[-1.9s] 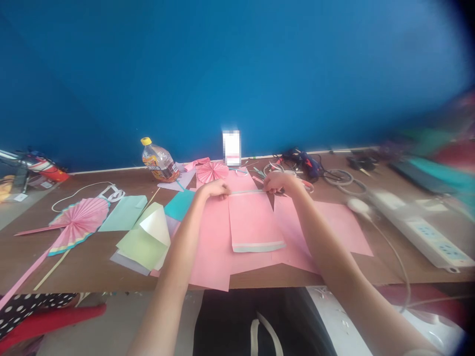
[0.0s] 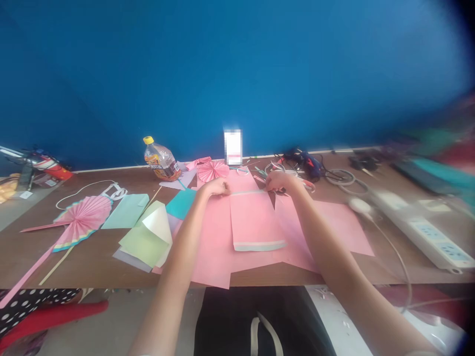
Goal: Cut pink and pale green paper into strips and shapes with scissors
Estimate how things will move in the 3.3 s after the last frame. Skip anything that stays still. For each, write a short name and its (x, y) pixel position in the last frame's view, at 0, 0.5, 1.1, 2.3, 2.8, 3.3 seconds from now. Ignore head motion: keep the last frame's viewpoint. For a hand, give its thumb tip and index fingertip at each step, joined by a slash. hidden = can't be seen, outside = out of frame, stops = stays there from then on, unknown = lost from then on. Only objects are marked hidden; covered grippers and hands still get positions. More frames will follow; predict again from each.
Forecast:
pink paper sheet with pale edge strips: (255, 221) (255, 220) (248, 222) (251, 212) stops
left hand: (231, 195)/(228, 192) (245, 196)/(243, 189) (243, 197)/(245, 189) (236, 186)/(233, 188) (243, 182)/(238, 185) (242, 180)/(237, 183)
right hand: (267, 192)/(270, 190) (264, 194)/(261, 190) (262, 197)/(260, 192) (266, 181)/(259, 176) (258, 173)/(257, 173) (263, 180)/(257, 173)

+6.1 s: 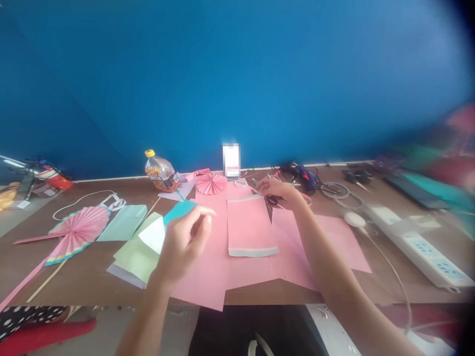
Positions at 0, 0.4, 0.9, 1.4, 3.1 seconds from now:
pale green paper sheet: (137, 254) (137, 249) (203, 204) (218, 206) (257, 210)
cream paper sheet: (154, 234) (160, 237) (220, 194) (239, 199) (212, 196)
left hand: (201, 224)/(205, 217) (162, 230)/(143, 221) (217, 206)/(223, 201) (244, 212)/(242, 211) (255, 236)/(266, 230)
right hand: (263, 195)/(258, 190) (262, 197)/(256, 191) (260, 196)/(255, 191) (256, 186)/(257, 190) (239, 193)/(235, 189)

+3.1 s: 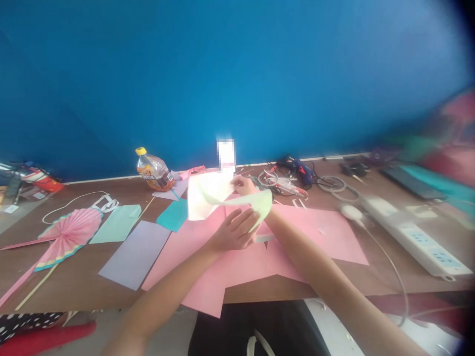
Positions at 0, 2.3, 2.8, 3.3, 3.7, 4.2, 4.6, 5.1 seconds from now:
pale green paper sheet: (252, 206) (219, 167) (227, 187) (229, 187) (228, 186) (229, 180) (237, 176) (243, 180)
cream paper sheet: (207, 193) (168, 234) stops
black-handled scissors: (267, 194) (267, 194) (267, 192) (267, 191) (265, 188) (263, 180) (264, 168) (256, 170)
left hand: (251, 232)/(261, 226) (235, 178)/(237, 169) (237, 198)/(243, 181) (243, 199)/(244, 199) (238, 197)/(242, 192) (232, 189)/(239, 183) (238, 191)/(248, 180) (237, 183)/(232, 172)

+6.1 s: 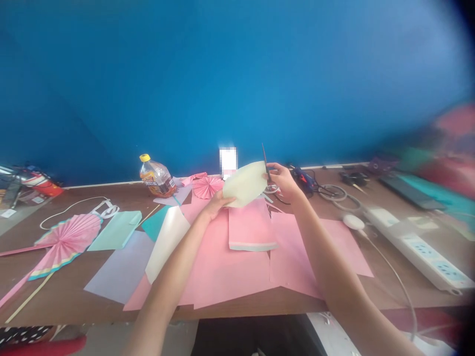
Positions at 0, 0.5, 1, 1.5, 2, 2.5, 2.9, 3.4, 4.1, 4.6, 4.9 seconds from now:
pale green paper sheet: (246, 185) (246, 205) (244, 188) (244, 185) (232, 182) stops
black-handled scissors: (266, 168) (258, 179) (259, 170) (259, 165) (269, 165) (267, 161) (277, 118) (264, 193) (256, 196) stops
left hand: (235, 199)/(236, 190) (227, 208)/(232, 195) (234, 191)/(233, 184) (235, 191)/(234, 187) (225, 188)/(223, 184) (222, 188)/(220, 183) stops
right hand: (264, 175)/(265, 167) (258, 188)/(257, 183) (257, 180)/(257, 170) (260, 175)/(259, 167) (263, 169)/(264, 167) (264, 162)/(264, 164) (273, 122)/(271, 125) (265, 191)/(266, 195) (254, 199)/(254, 201) (254, 203)/(253, 202) (254, 203)/(253, 202)

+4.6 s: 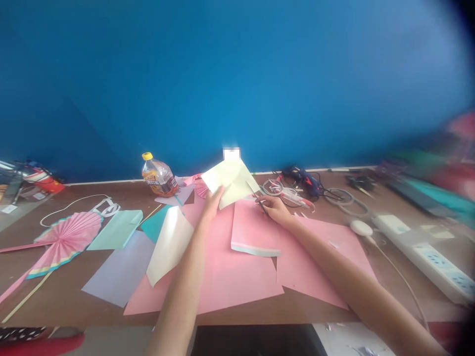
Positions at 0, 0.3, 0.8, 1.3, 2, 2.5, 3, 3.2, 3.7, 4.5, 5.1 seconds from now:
pale green paper sheet: (232, 182) (231, 181) (236, 184) (234, 183) (235, 185) (234, 188) (236, 192) stops

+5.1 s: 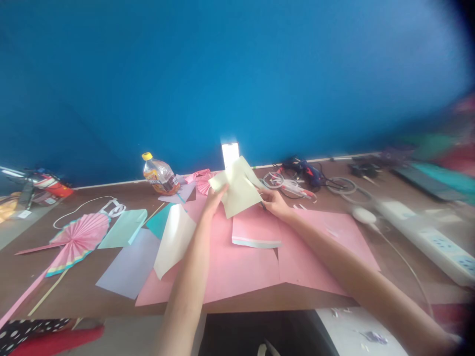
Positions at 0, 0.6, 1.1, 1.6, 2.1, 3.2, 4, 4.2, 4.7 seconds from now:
pale green paper sheet: (238, 187) (237, 187) (237, 196) (235, 201) (237, 200) (241, 202) (247, 200) (250, 204) (251, 206)
black-handled scissors: (258, 191) (257, 190) (256, 194) (263, 200) (265, 200) (259, 198) hidden hidden hidden
left hand: (228, 185)/(226, 180) (229, 186)/(227, 181) (239, 183)/(236, 167) (235, 179)/(231, 182) (233, 176)/(231, 183) (236, 175)/(235, 180) (244, 174)/(244, 181) stops
right hand: (256, 201)/(253, 196) (257, 200)/(254, 197) (256, 204)/(253, 201) (259, 205)/(257, 204) (262, 204)/(258, 205) (259, 204)/(253, 203) (259, 200)/(256, 205) (260, 202)/(255, 203) (259, 201)/(258, 205)

